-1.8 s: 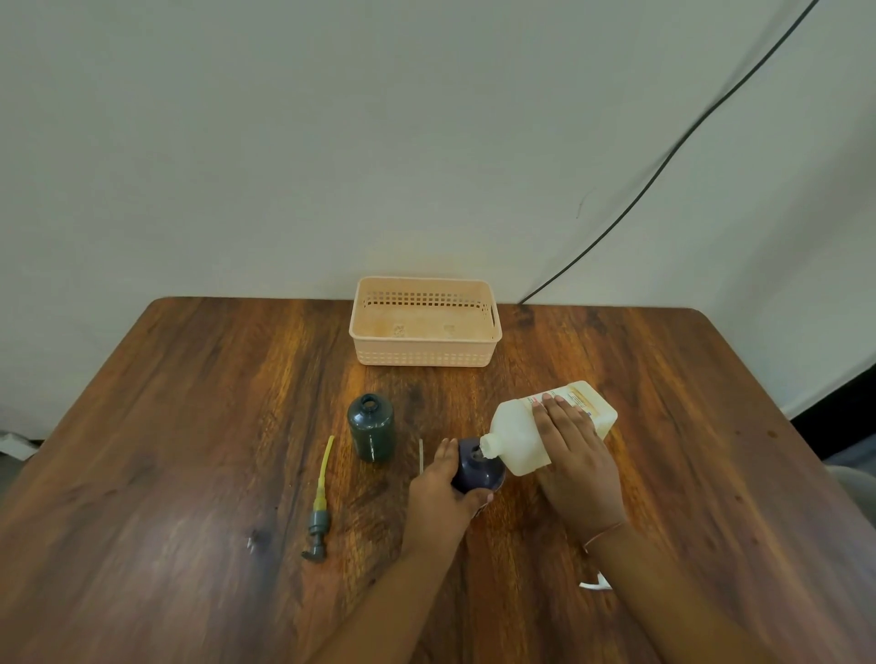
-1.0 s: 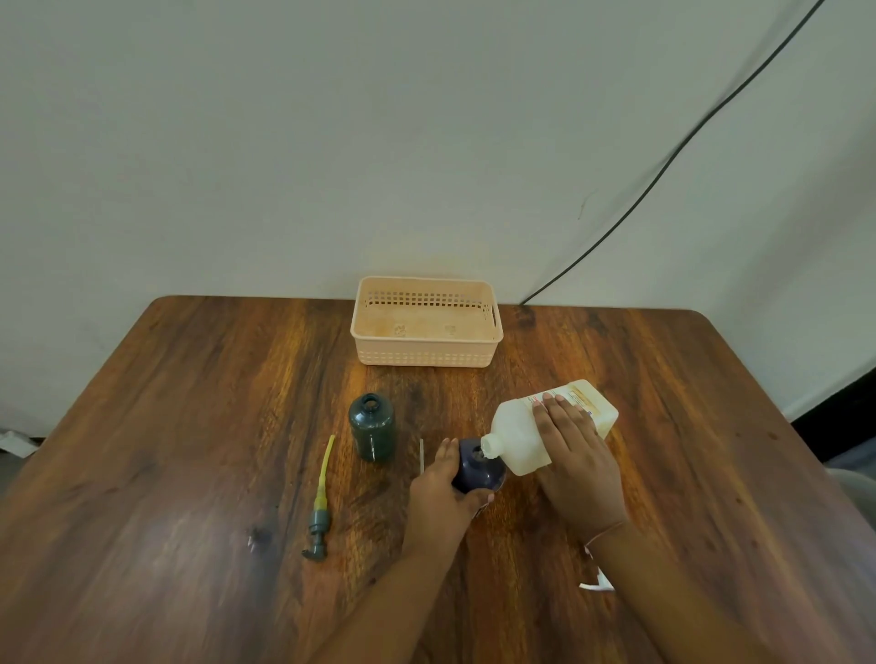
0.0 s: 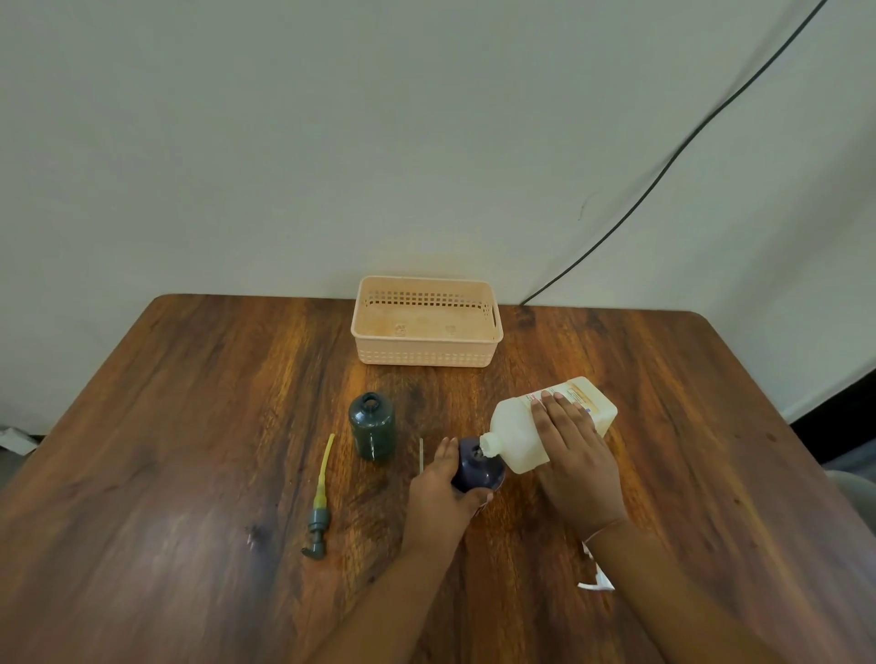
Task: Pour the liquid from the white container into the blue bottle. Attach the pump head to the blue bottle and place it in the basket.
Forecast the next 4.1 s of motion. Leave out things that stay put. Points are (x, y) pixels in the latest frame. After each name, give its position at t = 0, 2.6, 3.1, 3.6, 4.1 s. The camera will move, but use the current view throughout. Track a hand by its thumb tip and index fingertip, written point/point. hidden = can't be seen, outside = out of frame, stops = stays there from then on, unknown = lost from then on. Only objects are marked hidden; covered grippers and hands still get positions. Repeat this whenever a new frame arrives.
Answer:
blue bottle: (479, 470) (476, 482) (476, 482) (472, 491) (473, 481)
white container: (547, 424) (595, 475) stops
white pump head: (422, 456) (430, 511) (541, 431) (481, 456) (480, 441)
left hand: (490, 489)/(452, 433) (373, 471)/(403, 478) (481, 490)/(447, 432) (471, 485)/(454, 439) (474, 478)/(452, 426)
right hand: (540, 464)/(540, 409) (437, 534)/(414, 500) (531, 443)/(534, 425) (483, 457)/(474, 447) (484, 444)/(478, 435)

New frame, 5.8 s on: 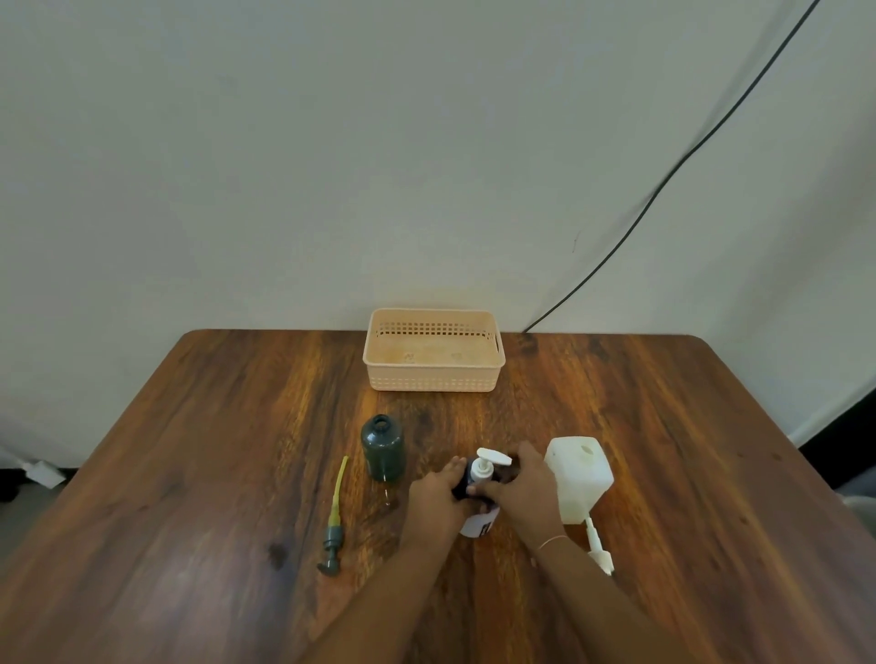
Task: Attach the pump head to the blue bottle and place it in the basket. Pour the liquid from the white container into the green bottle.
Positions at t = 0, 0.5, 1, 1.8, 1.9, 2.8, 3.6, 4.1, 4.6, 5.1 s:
blue bottle: (478, 505) (479, 503) (480, 503) (453, 342) stops
green bottle: (383, 448) (383, 448) (383, 448) (383, 448) hidden hidden (380, 419) (432, 465) (446, 469) (448, 465)
white pump head: (486, 464) (490, 466) (485, 476) (458, 316) (457, 314) stops
left hand: (477, 494)/(459, 451) (484, 498)/(469, 456) (494, 535)/(472, 490) (436, 356)/(452, 332) (437, 352)/(451, 331) (442, 344)/(445, 320) (371, 458)/(385, 432) (421, 506)/(432, 462) (430, 503)/(415, 450) (464, 476)/(436, 434)
right hand: (473, 481)/(493, 460) (482, 475)/(483, 457) (474, 514)/(491, 489) (453, 343)/(459, 333) (453, 339)/(460, 331) (451, 331)/(465, 334) (398, 468)/(391, 415) (455, 510)/(445, 462) (528, 452)/(574, 409) (541, 474)/(594, 463)

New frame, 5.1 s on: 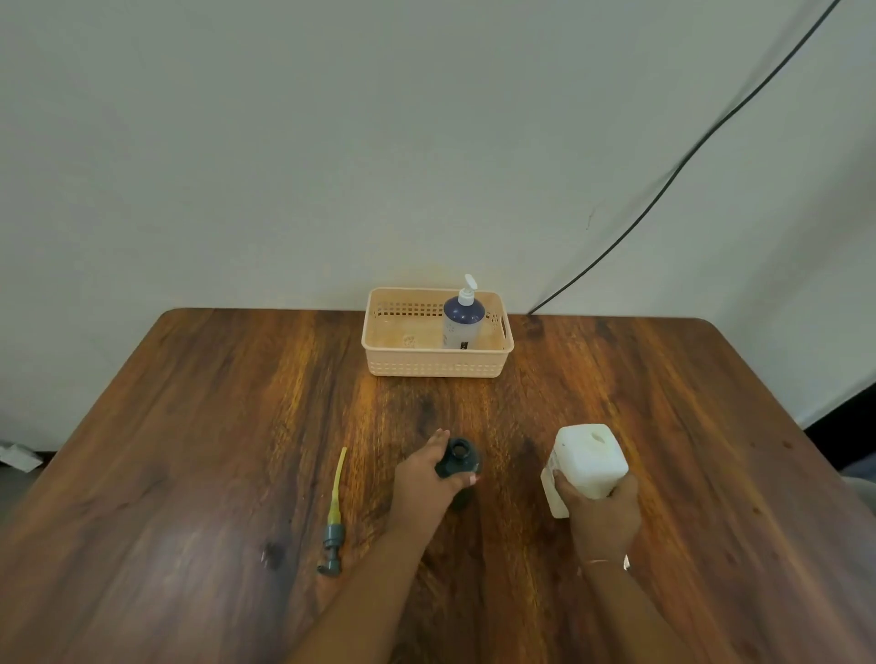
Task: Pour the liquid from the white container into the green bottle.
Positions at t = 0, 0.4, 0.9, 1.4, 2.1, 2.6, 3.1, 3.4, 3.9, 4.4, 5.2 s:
white container: (586, 465) (536, 447) (530, 440) (529, 435) (528, 431) (528, 430) (529, 430) (529, 428) (529, 428) (529, 425) (527, 441)
right hand: (555, 474)/(610, 463) (511, 482)/(543, 434) (517, 477)/(521, 424) (520, 471)/(517, 419) (522, 471)/(515, 417) (521, 469)/(514, 415) (523, 470)/(513, 415) (525, 467)/(514, 413) (522, 468)/(513, 414) (524, 463)/(513, 412) (514, 476)/(528, 424)

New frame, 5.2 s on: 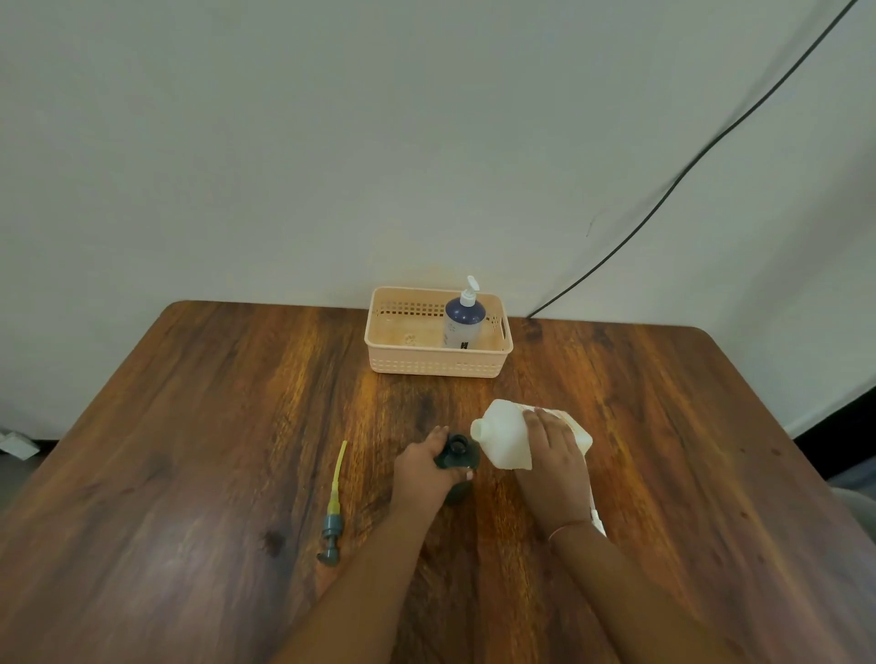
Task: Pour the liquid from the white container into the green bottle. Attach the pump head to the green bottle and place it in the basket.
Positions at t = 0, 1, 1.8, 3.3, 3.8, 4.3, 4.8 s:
white container: (526, 434) (580, 463) stops
green pump head with yellow tube: (333, 518) (333, 518) (335, 498) (505, 425) (460, 425) stops
left hand: (469, 473)/(440, 426) (477, 473)/(440, 421) (351, 505)/(338, 500) (458, 474)/(440, 420) (454, 464)/(450, 421) (441, 462)/(444, 421) (446, 462)/(444, 422)
right hand: (510, 467)/(527, 417) (530, 486)/(622, 489) (354, 499)/(426, 459) (493, 437)/(504, 412) (459, 438)/(452, 424) (442, 466)/(445, 434) (457, 454)/(461, 421)

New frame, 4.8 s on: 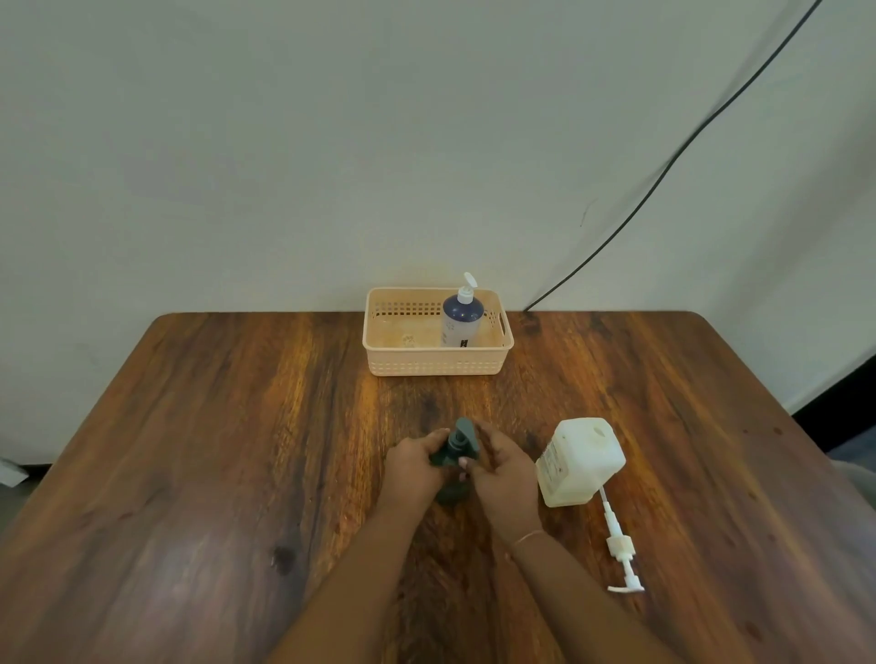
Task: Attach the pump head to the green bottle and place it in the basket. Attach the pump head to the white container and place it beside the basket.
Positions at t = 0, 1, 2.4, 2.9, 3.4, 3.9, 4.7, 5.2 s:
white container: (579, 461) (579, 461) (579, 461) (579, 461) (579, 461) (553, 439) (583, 463) (583, 460)
green bottle: (453, 474) (452, 478) (414, 334) (410, 334) (406, 322) stops
green pump head with yellow tube: (463, 435) (459, 430) (418, 291) (411, 296) (404, 284) stops
white pump head with cream collar: (619, 541) (619, 541) (619, 541) (619, 541) (619, 541) (619, 541) (650, 485) (625, 441)
left hand: (456, 471)/(450, 429) (457, 470)/(452, 430) (397, 322)/(416, 317) (397, 319)/(413, 314) (379, 306)/(376, 294) (551, 440)/(519, 387) (595, 465)/(562, 414) (597, 464)/(563, 411)
right hand: (467, 462)/(468, 427) (455, 459)/(456, 436) (419, 319)/(424, 318) (417, 320)/(420, 319) (432, 308)/(440, 306) (595, 466)/(603, 446) (686, 501)/(684, 492) (703, 460)/(712, 467)

